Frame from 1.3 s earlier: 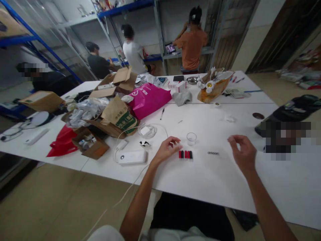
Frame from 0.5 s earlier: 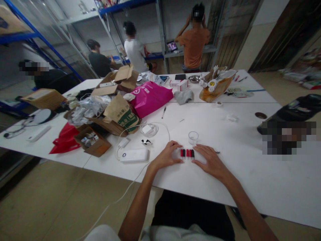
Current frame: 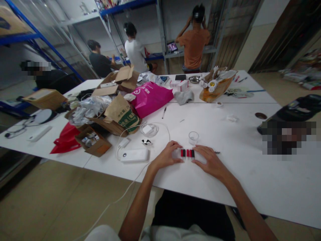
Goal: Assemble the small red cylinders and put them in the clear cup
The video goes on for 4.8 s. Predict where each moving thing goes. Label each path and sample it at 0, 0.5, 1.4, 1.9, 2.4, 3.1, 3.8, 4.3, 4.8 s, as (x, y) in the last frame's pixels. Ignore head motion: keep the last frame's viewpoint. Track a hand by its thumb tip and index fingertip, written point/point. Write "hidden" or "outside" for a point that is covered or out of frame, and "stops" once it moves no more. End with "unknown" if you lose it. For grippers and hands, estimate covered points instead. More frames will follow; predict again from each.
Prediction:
left hand: (184, 163)/(184, 149) (184, 163)/(184, 150) (185, 159)/(184, 148) (176, 132)/(174, 132) (176, 139)/(173, 134) (191, 155)/(188, 146) (192, 165)/(188, 148) (185, 162)/(183, 149) (186, 162)/(186, 151)
right hand: (194, 160)/(192, 149) (194, 160)/(192, 149) (194, 160)/(193, 149) (235, 140)/(239, 139) (236, 143)/(240, 141) stops

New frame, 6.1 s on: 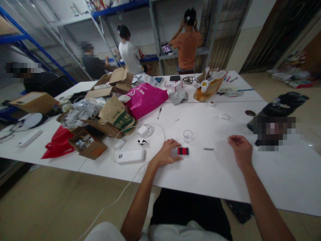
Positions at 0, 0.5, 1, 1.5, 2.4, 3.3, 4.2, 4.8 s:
small red cylinder: (179, 151) (179, 152) (178, 152) (178, 151) (179, 152) (179, 152) (178, 151) (162, 137)
left hand: (182, 160)/(182, 148) (181, 160)/(180, 148) (181, 160)/(180, 149) (181, 160)/(180, 147) (166, 141)/(164, 140) (173, 145)/(171, 144) (181, 159)/(180, 147) (167, 140)/(164, 133)
right hand: (228, 139)/(231, 138) (188, 160)/(189, 148) (187, 158)/(187, 148) (189, 158)/(188, 146) (225, 141)/(228, 139) (225, 139)/(229, 138) (224, 139)/(228, 138) (205, 150)/(205, 146)

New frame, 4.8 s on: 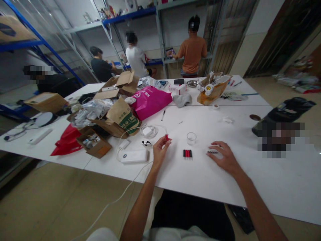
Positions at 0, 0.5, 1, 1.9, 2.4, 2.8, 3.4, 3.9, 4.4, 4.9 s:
small red cylinder: (167, 138) (171, 140) (172, 139) (190, 163) stops
small metal tip: hidden (209, 151) (222, 143) (197, 164) stops
left hand: (171, 141)/(168, 135) (173, 142)/(173, 139) (173, 142)/(173, 139) (186, 167)/(190, 161) stops
right hand: (209, 153)/(209, 149) (209, 152)/(208, 152) (223, 144)/(223, 143) (199, 166)/(198, 164) (198, 166)/(196, 164) stops

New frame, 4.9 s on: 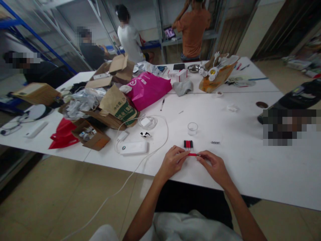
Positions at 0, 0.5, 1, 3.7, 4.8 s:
small red cylinder: (193, 155) (193, 155) (193, 155) (191, 127) (192, 130)
right hand: (197, 158)/(197, 157) (197, 158)/(197, 155) (198, 158)/(197, 158) (192, 125)/(197, 129) (211, 142)/(211, 141)

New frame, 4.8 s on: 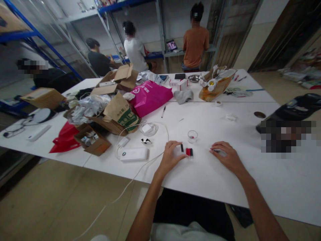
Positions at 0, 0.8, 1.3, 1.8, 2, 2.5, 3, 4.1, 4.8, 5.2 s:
small black cylinder: (182, 148) (176, 143) (178, 146) (188, 155) (191, 157) stops
small metal tip: (212, 149) (223, 144) (218, 152) (196, 155) (196, 157) stops
left hand: (188, 156)/(183, 144) (177, 146)/(178, 140) (179, 148)/(179, 145) (186, 158)/(188, 154) (189, 160)/(194, 157) stops
right hand: (210, 150)/(211, 150) (225, 142)/(226, 142) (219, 148)/(221, 149) (197, 158)/(196, 155) (197, 159)/(196, 157) (197, 159)/(196, 157) (197, 159)/(195, 157) (196, 159)/(195, 160) (196, 159)/(195, 157) (196, 158)/(197, 163)

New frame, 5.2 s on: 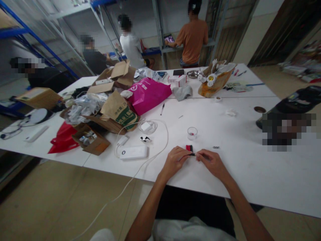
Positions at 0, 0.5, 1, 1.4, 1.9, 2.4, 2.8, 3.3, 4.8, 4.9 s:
small black cylinder: (192, 155) (191, 153) (191, 153) (191, 153) (192, 154) (192, 152) (192, 153) (194, 154) (191, 132) (191, 132)
left hand: (190, 157)/(193, 153) (190, 157)/(193, 152) (189, 157)/(193, 153) (189, 156)/(192, 152) (190, 157)/(192, 152) (189, 155)/(190, 151) (188, 155)/(190, 152) (190, 157)/(191, 153) (187, 153)/(187, 147) (186, 153)/(186, 146)
right hand: (196, 155)/(197, 160) (196, 155)/(195, 156) (196, 155)/(196, 157) (196, 155)/(196, 157) (197, 155)/(197, 159) (198, 154)/(197, 154) (198, 154)/(199, 159) (199, 153)/(200, 159) (193, 131)/(190, 130) (192, 131)/(189, 130)

